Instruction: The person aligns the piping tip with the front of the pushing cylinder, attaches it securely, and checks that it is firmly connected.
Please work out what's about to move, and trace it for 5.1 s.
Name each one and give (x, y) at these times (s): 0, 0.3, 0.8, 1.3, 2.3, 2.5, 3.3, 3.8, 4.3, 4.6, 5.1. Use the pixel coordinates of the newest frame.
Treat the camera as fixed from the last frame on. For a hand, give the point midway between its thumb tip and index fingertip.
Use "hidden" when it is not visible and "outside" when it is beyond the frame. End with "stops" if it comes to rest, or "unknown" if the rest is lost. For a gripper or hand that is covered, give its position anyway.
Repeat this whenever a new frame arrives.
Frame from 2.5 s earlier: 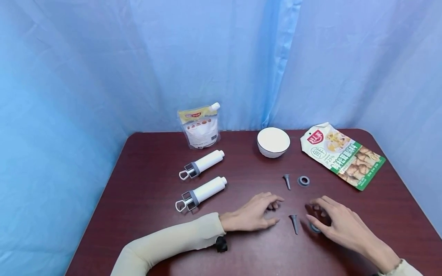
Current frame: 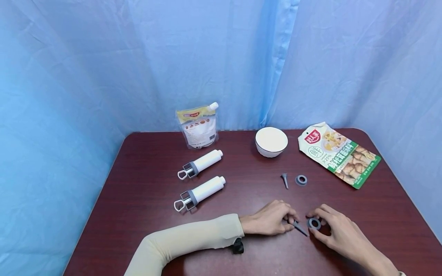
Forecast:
gray piping tip: (299, 228) (299, 226) (293, 211) (287, 200) (282, 195) (283, 196) (287, 198) (286, 196) (281, 189) (277, 188) (274, 187)
gray coupler ring: (314, 223) (314, 223) (311, 218) (303, 200) (286, 195) (283, 195) (279, 194) (276, 191) (271, 188) (267, 187) (264, 187)
left hand: (298, 222) (298, 224) (292, 211) (285, 201) (280, 194) (280, 194) (278, 193) (271, 192) (245, 186) (227, 184) (211, 189)
right hand: (310, 223) (311, 223) (309, 218) (304, 202) (288, 195) (286, 195) (281, 193) (278, 191) (273, 188) (270, 187) (266, 187)

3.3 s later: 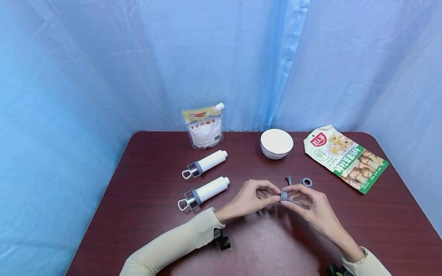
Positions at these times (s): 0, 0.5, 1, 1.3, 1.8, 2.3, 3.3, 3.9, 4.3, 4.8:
white piping syringe cylinder: (208, 192) (208, 192) (208, 192) (208, 192) (208, 191) (209, 191) (217, 193) (226, 197) (230, 198) (232, 197)
gray piping tip: (291, 200) (290, 198) (285, 191) (281, 190) (278, 189) (278, 190) (273, 191) (270, 195) stops
gray coupler ring: (284, 196) (281, 194) (276, 190) (272, 188) (269, 188) (268, 189) (264, 190) (260, 193) stops
left hand: (283, 196) (276, 194) (250, 188) (231, 184) (215, 189) (215, 190) (225, 191) (235, 195) (239, 197) (241, 197)
right hand: (286, 195) (283, 193) (278, 190) (274, 189) (271, 188) (270, 189) (266, 190) (263, 193) stops

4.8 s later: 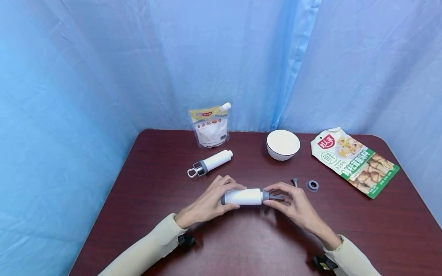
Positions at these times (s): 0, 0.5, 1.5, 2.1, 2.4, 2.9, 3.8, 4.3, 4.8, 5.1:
white piping syringe cylinder: (237, 197) (238, 198) (237, 198) (237, 200) (242, 193) (243, 193) (242, 192) (242, 191) stops
gray piping tip: (276, 198) (275, 197) (275, 192) (271, 192) (280, 189) (282, 189) (281, 187) (281, 188) (280, 186) (284, 189)
gray coupler ring: (266, 195) (265, 195) (264, 192) (261, 192) (270, 188) (272, 189) (271, 187) (271, 188) (270, 185) (271, 189)
right hand: (267, 196) (267, 195) (266, 192) (263, 192) (271, 188) (272, 188) stops

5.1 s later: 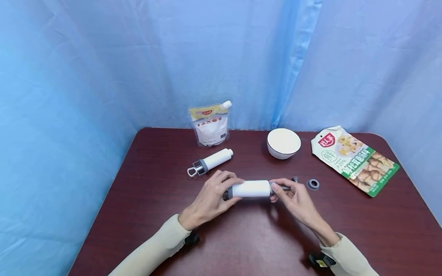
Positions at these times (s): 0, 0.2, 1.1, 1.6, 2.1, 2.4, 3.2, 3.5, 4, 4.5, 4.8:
white piping syringe cylinder: (244, 189) (245, 189) (246, 194) (245, 195) (246, 200) (243, 199) (242, 201) (241, 202) (238, 205) stops
gray piping tip: (285, 189) (286, 189) (287, 189) (282, 187) (286, 193) (280, 191) (280, 194) (278, 194) (273, 198) stops
gray coupler ring: (272, 189) (273, 189) (273, 190) (272, 189) (274, 195) (270, 194) (270, 195) (268, 197) (264, 200) stops
left hand: (246, 190) (246, 189) (248, 194) (248, 197) (248, 201) (245, 201) (246, 202) (244, 203) (240, 206) stops
right hand: (273, 184) (273, 184) (274, 183) (275, 187) (274, 186) (274, 191) (271, 194) (269, 195) (265, 199) stops

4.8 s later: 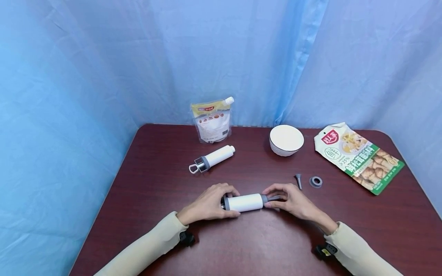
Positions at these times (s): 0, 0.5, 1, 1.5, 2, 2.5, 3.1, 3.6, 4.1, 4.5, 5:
gray coupler ring: (316, 182) (316, 182) (316, 182) (316, 182) (316, 182) (316, 181) (317, 182) (317, 184) (317, 186) (312, 186) (306, 187)
left hand: (243, 206) (245, 202) (256, 187) (282, 176) (297, 176) (304, 174) (300, 179) (296, 181) (293, 179) (291, 178) (286, 174)
right hand: (266, 199) (272, 195) (290, 191) (311, 188) (324, 181) (317, 179) (317, 181) (316, 183) (317, 185) (314, 186) (309, 187)

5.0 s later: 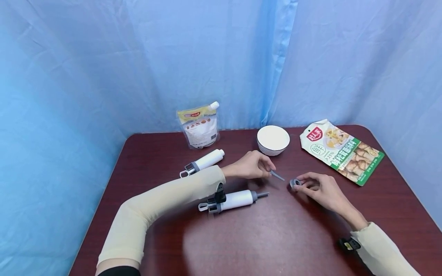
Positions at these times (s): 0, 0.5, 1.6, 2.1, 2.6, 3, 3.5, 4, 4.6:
gray piping tip: (277, 176) (274, 175) (276, 184) (278, 184) (281, 184) (281, 185) (280, 185) (280, 185) hidden
gray coupler ring: (294, 184) (289, 179) (273, 181) (271, 182) (272, 182) (272, 182) (271, 182) (271, 182) hidden
left hand: (275, 173) (272, 174) (271, 182) (271, 183) (264, 181) (250, 174) (224, 159) (210, 160) (209, 163)
right hand: (298, 184) (294, 180) (276, 182) stops

